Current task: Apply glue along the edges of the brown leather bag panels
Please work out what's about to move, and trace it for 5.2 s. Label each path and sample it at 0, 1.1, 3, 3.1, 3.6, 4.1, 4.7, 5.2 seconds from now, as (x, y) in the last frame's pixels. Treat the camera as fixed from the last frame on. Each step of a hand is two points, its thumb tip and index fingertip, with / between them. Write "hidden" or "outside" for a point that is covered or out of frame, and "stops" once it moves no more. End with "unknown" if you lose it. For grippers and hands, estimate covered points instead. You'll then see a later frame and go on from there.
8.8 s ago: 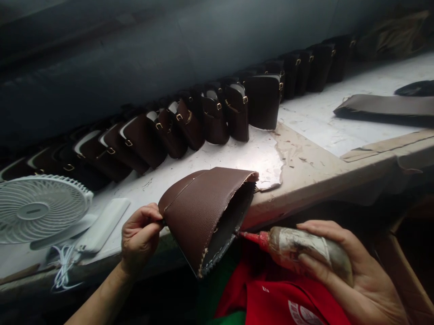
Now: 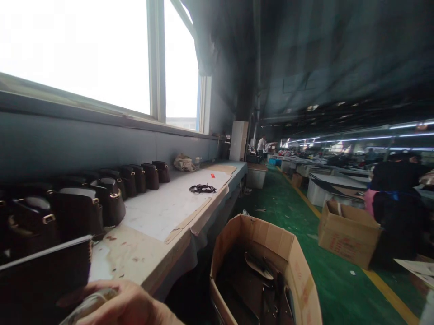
glue bottle with red nozzle: hidden outside (170, 317) (174, 318) outside outside outside outside

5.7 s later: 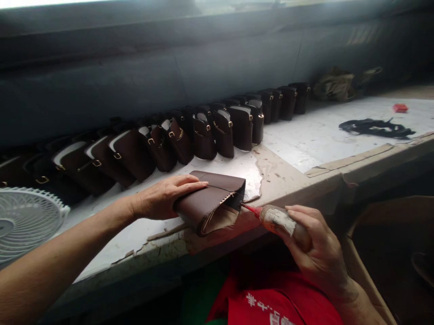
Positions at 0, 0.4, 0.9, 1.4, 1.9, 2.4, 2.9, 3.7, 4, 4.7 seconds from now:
glue bottle with red nozzle: (283, 225) (284, 220) (283, 218) (279, 228) (285, 224) (280, 231) (284, 229) (281, 237) stops
brown leather bag panel, beige lining: (210, 201) (210, 202) (210, 202) (209, 202) (208, 203) (207, 205) (208, 206) (205, 208) (204, 209) (203, 213)
left hand: (183, 205)/(208, 184) (183, 204)/(206, 186) (183, 206)/(204, 187) (183, 206)/(204, 188) (183, 206)/(203, 187) (182, 207)/(201, 191) (184, 209)/(200, 191) (180, 217)/(193, 200) (181, 218)/(189, 201) (179, 224)/(186, 211)
right hand: (282, 231)/(288, 218) (280, 224)/(286, 210) (280, 220)/(286, 206) (280, 231)/(283, 216) (281, 225)/(288, 211) (281, 233)/(285, 219) (281, 230)/(287, 216) (280, 233)/(283, 220) (282, 231)/(284, 219) (282, 237)/(285, 223)

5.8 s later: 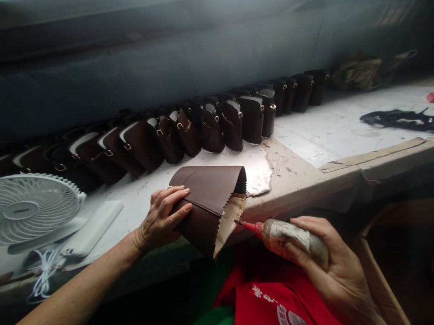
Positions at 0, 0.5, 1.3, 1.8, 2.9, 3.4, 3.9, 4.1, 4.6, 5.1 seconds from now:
glue bottle with red nozzle: (293, 242) (294, 249) (291, 250) (293, 262) (289, 269) (292, 260) (295, 251) (294, 253) (296, 256) (294, 266)
left hand: (184, 218)/(192, 206) (182, 221)/(191, 213) (181, 226)/(188, 217) (180, 225)/(188, 220) unknown
right hand: (293, 246)/(295, 230) (290, 244)/(293, 228) (289, 251)/(293, 233) (288, 265)/(290, 245) (277, 269)/(280, 245) unknown

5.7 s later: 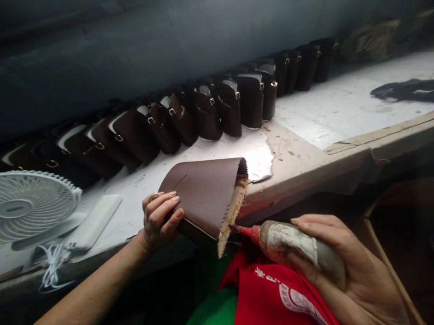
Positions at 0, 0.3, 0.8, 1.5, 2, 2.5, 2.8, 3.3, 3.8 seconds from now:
glue bottle with red nozzle: (298, 250) (299, 251) (300, 269) (297, 256) (294, 275) (286, 246) (281, 244) (278, 243) (287, 224)
brown leather bag panel, beige lining: (205, 200) (205, 201) (203, 202) (202, 210) (205, 209) (211, 201) (211, 204) (205, 206) (201, 171)
left hand: (179, 217)/(185, 213) (177, 215)/(185, 215) (173, 216)/(182, 219) (174, 217)/(178, 216) (174, 214)/(178, 212) (190, 225)/(191, 197) (184, 239)/(191, 186) (205, 157)/(190, 148) (171, 131)/(172, 123)
right hand: (292, 257)/(299, 234) (293, 255)/(297, 232) (295, 258)/(294, 237) (293, 247)/(294, 233) (289, 260)/(289, 240) (285, 241)/(287, 229) (281, 240)/(284, 228) (280, 235)/(281, 227) (288, 218)/(292, 208)

